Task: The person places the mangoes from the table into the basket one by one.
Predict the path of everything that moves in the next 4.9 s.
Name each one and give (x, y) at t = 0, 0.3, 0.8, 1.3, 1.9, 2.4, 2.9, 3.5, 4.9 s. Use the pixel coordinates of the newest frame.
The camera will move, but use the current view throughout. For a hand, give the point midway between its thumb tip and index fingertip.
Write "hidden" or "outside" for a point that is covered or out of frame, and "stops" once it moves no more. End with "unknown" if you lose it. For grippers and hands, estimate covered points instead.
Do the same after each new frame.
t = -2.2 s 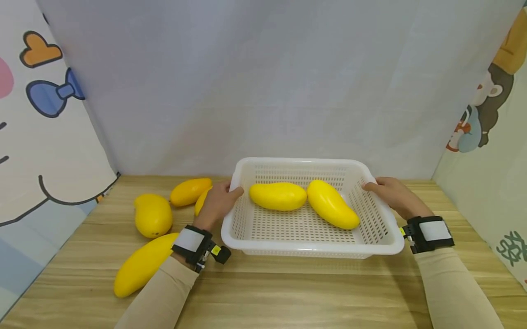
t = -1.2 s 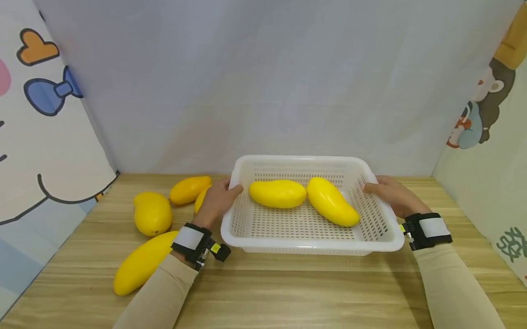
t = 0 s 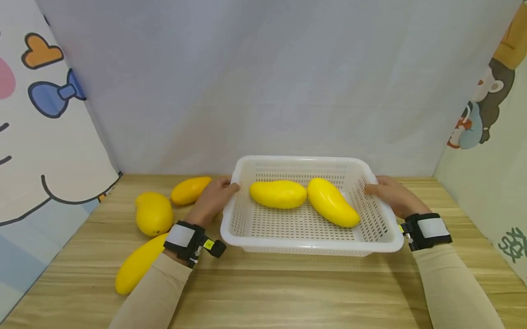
left hand: (239, 182) (233, 172) (234, 162) (233, 157) (222, 157) (210, 165) (202, 176) (201, 189) (204, 232)

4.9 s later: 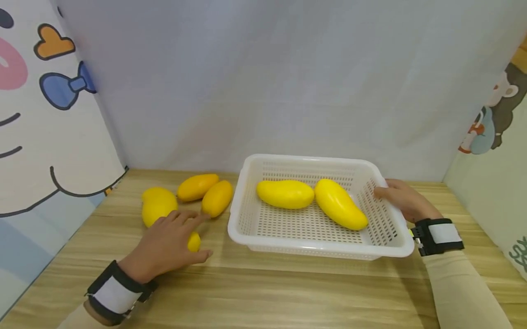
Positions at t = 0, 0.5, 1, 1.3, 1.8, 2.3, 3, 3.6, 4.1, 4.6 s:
large long yellow mango: (166, 258) (166, 258) (164, 254) (166, 253) (168, 251) (170, 245) (170, 237) (176, 225) (189, 217) (197, 214)
left hand: (210, 229) (208, 235) (198, 240) (198, 240) (200, 238) (203, 231) (205, 219) (212, 209) (224, 202) (229, 199)

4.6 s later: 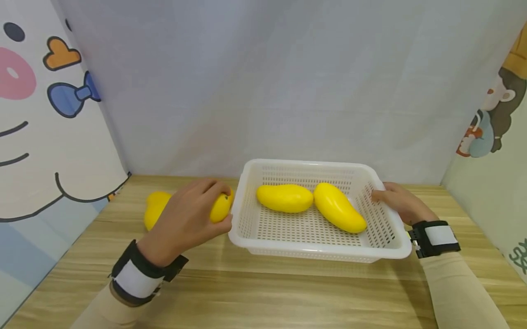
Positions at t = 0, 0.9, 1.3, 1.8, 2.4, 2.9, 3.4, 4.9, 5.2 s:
large long yellow mango: (193, 222) (204, 217) (214, 212) (222, 208) (239, 215) (247, 211) (251, 211) (286, 205) (290, 206)
left hand: (228, 204) (239, 198) (249, 194) (257, 190) (272, 197) (279, 194) (285, 193) (314, 199) (318, 201)

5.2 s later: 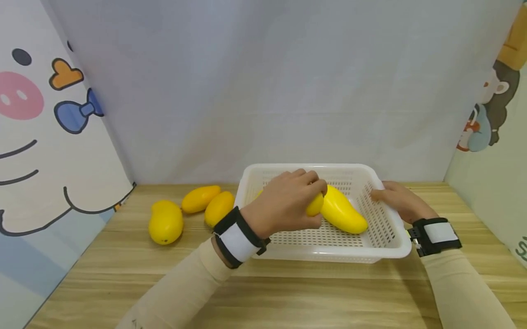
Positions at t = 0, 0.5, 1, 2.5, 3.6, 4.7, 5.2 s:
large long yellow mango: (287, 208) (294, 210) (294, 210) (287, 225) (285, 229) stops
left hand: (315, 202) (319, 208) (320, 208) (313, 226) (309, 235) stops

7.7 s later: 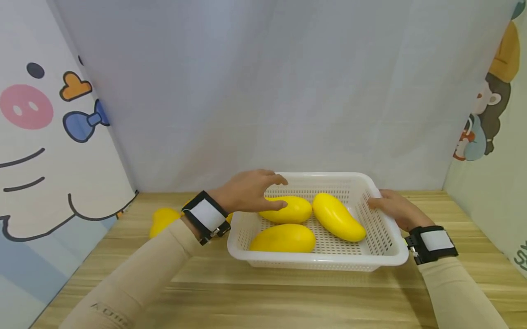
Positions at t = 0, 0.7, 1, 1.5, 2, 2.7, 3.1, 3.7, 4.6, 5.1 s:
left hand: (282, 194) (258, 187) (252, 186) (239, 189) (229, 193) (222, 195) (215, 192) (187, 185) (179, 189) (181, 195)

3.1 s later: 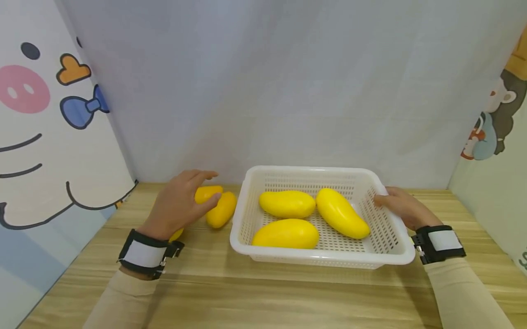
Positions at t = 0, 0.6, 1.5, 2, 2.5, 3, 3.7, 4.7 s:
left hand: (217, 185) (189, 177) (180, 181) (182, 187) (187, 193) (187, 197) (180, 203) (173, 202)

